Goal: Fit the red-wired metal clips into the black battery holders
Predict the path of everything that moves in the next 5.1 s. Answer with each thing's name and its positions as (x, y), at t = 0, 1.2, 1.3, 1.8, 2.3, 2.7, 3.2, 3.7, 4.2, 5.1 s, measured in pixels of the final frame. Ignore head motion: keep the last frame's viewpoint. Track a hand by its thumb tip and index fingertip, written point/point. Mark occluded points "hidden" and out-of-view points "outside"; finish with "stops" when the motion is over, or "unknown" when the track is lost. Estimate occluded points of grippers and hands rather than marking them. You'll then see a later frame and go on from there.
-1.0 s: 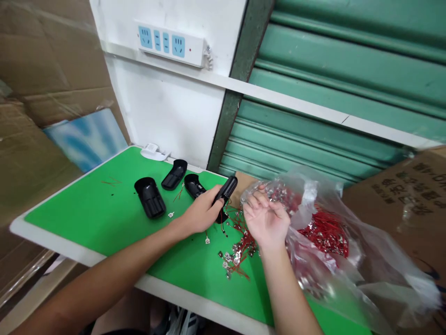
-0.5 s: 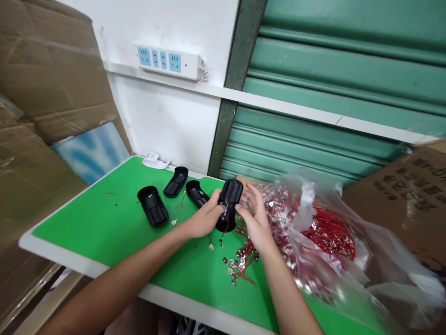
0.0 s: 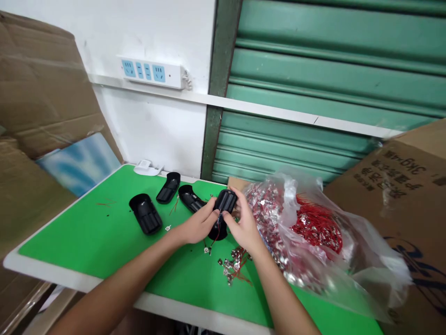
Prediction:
black battery holder: (222, 213) (221, 210) (221, 210) (216, 210) (219, 210) (213, 202) (210, 200) (212, 204) (217, 216) (215, 210)
red-wired metal clip: hidden hidden hidden hidden hidden hidden hidden (226, 220) (231, 213) (241, 198)
left hand: (221, 208)/(226, 208) (220, 210)/(223, 208) (219, 210)/(223, 206) (215, 210)/(226, 200) (223, 215)/(228, 199) (213, 194)/(218, 192) (206, 189)/(218, 190) (216, 195)/(218, 201) (223, 209)/(220, 214) (218, 196)/(227, 203)
right hand: (225, 210)/(228, 187) (221, 210)/(227, 187) (220, 210)/(227, 187) (220, 212)/(224, 185) (223, 207)/(227, 185) (231, 205)/(230, 192) (232, 230)/(227, 233) (230, 220)/(227, 223) (235, 212)/(231, 211) (238, 198)/(235, 198)

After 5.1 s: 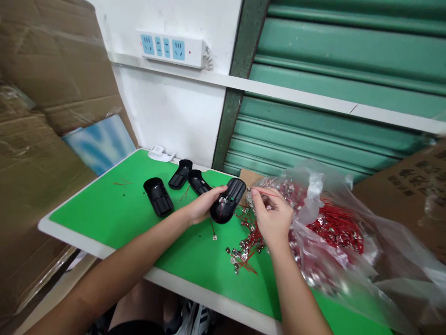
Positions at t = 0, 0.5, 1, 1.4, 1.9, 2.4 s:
red-wired metal clip: (256, 191) (237, 201) (229, 203) hidden hidden hidden
left hand: (231, 186)/(240, 195) (231, 188)/(240, 197) (229, 196)/(234, 194) (233, 201)/(231, 190) (234, 200)/(232, 187) (232, 199)/(232, 186)
right hand: (254, 191)/(250, 190) (237, 202)/(233, 204) (234, 202)/(230, 204) (241, 200)/(239, 179) (236, 200)/(238, 178) (233, 198)/(239, 178)

